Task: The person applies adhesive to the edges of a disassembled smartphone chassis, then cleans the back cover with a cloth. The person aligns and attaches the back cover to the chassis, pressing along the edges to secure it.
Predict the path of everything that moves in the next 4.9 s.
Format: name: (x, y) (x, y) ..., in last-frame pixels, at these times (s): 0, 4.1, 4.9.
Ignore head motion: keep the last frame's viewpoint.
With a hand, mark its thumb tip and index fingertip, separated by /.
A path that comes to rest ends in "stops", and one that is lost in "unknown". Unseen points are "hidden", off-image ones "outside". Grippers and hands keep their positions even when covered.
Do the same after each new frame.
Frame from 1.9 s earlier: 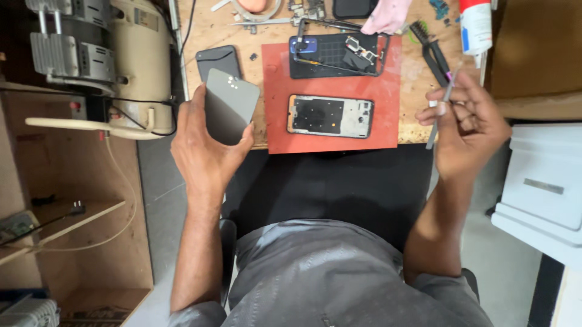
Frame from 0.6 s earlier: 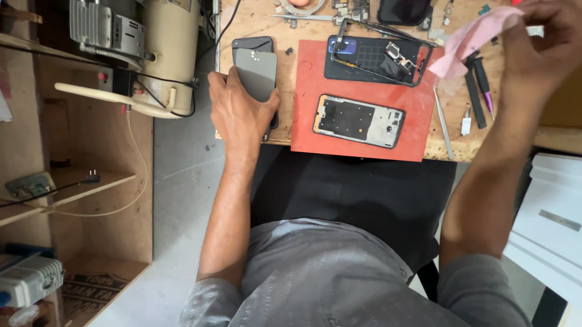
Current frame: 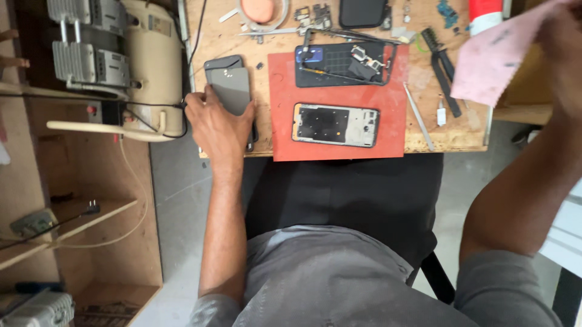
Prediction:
pink cloth: (498, 56) (409, 74) (353, 128)
left hand: (253, 104)/(209, 87) (398, 63)/(401, 53) (351, 120)/(351, 109)
right hand: (524, 19)/(517, 22) (407, 4)/outside (348, 101)/(351, 62)

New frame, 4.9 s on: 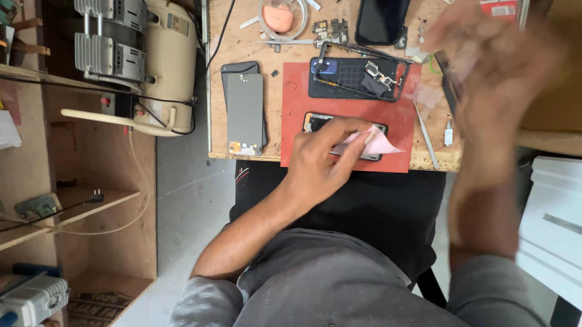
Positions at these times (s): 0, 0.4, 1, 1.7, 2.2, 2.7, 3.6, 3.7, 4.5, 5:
phone screen panel with grey back: (245, 114) (245, 114) (245, 114) (248, 102) (244, 103) (329, 177) (338, 220) (340, 221) (352, 230) (357, 232)
pink cloth: (373, 144) (333, 185) (376, 198) (387, 190) (386, 190) (393, 168) (451, 191) (454, 192) (466, 197) (510, 202)
left hand: (368, 133)/(368, 122) (332, 176)/(329, 165) (243, 130)/(214, 111) (266, 108)/(220, 79) (267, 110)/(212, 73) (316, 205)/(339, 128) (311, 246)/(374, 175) (309, 246)/(374, 176) (314, 242)/(377, 182) (318, 240)/(381, 181)
right hand: (368, 115)/(374, 76) (337, 183)/(337, 171) (376, 193)/(385, 192) (390, 172)/(392, 170) (385, 171)/(389, 169) (394, 169)/(398, 166) (385, 225)/(381, 219) (388, 223)/(382, 218) (382, 231)/(392, 229) (428, 227)/(422, 228)

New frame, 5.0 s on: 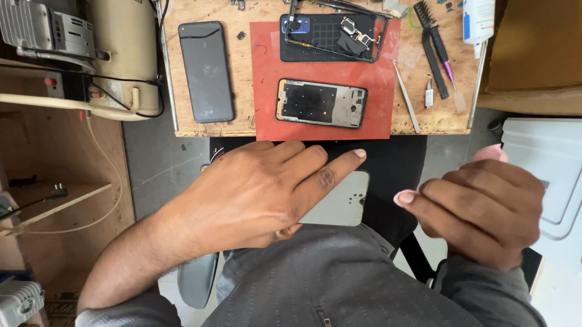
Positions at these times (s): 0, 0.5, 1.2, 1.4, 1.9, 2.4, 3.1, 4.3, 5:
phone screen panel with grey back: (329, 202) (327, 201) (326, 197) (325, 199) (328, 197) (330, 195) (328, 196) (320, 189) (320, 191)
pink cloth: (487, 155) (458, 164) (462, 168) (482, 166) (459, 167) (389, 218) (399, 225) (413, 199) (367, 189)
left hand: (295, 218)/(354, 147) (294, 226)/(354, 148) (291, 221)/(350, 145) (290, 221)/(349, 143) (293, 220)/(352, 144) (292, 214)/(351, 139) (291, 207)/(350, 139) (293, 224)/(340, 130) (290, 222)/(342, 133)
right hand: (407, 191)/(400, 192) (371, 201)/(374, 196) (381, 199)/(371, 192) (414, 185)/(391, 191) (380, 196)/(372, 191) (376, 187)/(367, 187) (377, 189)/(365, 195) (428, 183)/(432, 177) (371, 196)/(369, 184)

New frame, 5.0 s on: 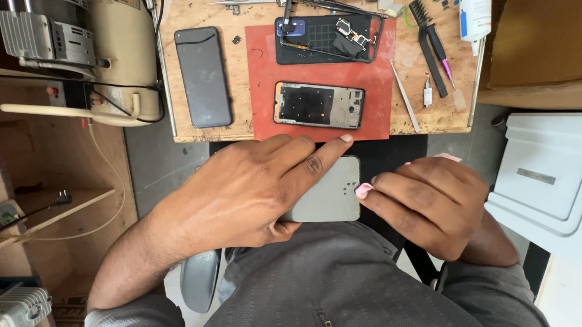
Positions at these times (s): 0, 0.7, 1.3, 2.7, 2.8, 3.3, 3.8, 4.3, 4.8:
phone screen panel with grey back: (318, 193) (316, 186) (232, 164) (213, 146) (220, 148) (238, 150) stops
metal tweezers: (405, 96) (405, 96) (405, 96) (358, 93) (333, 109) (296, 125) stops
pink cloth: (366, 190) (411, 181) (425, 162) (447, 80) stops
left hand: (289, 223)/(339, 134) (288, 224)/(332, 132) (193, 195)/(301, 105) (201, 149)/(217, 99) (210, 148)/(226, 102) (232, 148)/(258, 112) stops
right hand: (369, 197)/(367, 185) (412, 180)/(410, 180) (434, 154)/(434, 149) (368, 104)/(368, 94) (341, 116)/(338, 100) (301, 126)/(296, 115) stops

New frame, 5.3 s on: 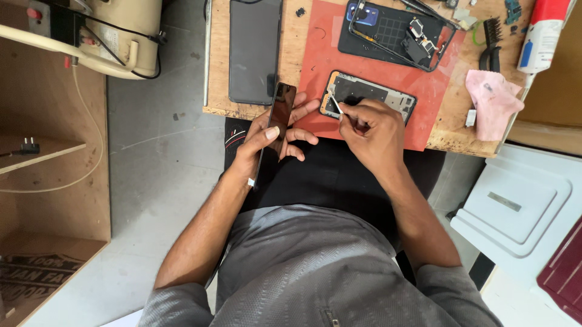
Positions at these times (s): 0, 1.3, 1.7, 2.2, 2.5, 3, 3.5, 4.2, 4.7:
metal tweezers: (344, 115) (342, 117) (342, 117) (342, 116) (342, 114) (361, 102) (351, 99) stops
right hand: (342, 116)/(341, 104) (341, 117)/(339, 107) (343, 117)/(339, 106) (342, 117)/(338, 105) (343, 115)/(339, 103) (355, 104)/(351, 89) (350, 100)/(346, 93) stops

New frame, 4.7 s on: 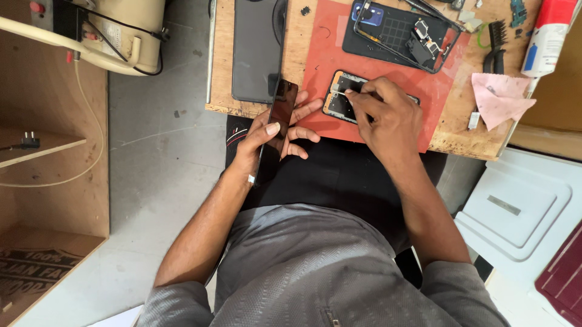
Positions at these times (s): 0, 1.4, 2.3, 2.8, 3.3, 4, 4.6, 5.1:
phone screen panel with grey back: (276, 130) (273, 130) (464, 159) (517, 126) (520, 99) (471, 84) (425, 90) (409, 90)
metal tweezers: (356, 99) (453, 84) (537, 99) stops
phone chassis with orange edge: (370, 100) (370, 100) (370, 100) (372, 108) (363, 90) (363, 80) (369, 75) (376, 74)
left hand: (275, 125)/(303, 93) (266, 128)/(298, 83) (386, 143)/(394, 49) (350, 109)/(348, 72) (380, 73)/(388, 25) (360, 48)/(388, 24) (337, 40)/(388, 16) (358, 53)/(397, 23)
right hand: (351, 98)/(351, 94) (446, 90)/(446, 75) (455, 170)/(453, 157) (487, 136)/(495, 128) (495, 117)/(493, 101) (454, 102)/(487, 56) (387, 125)/(451, 77) (372, 126)/(440, 74)

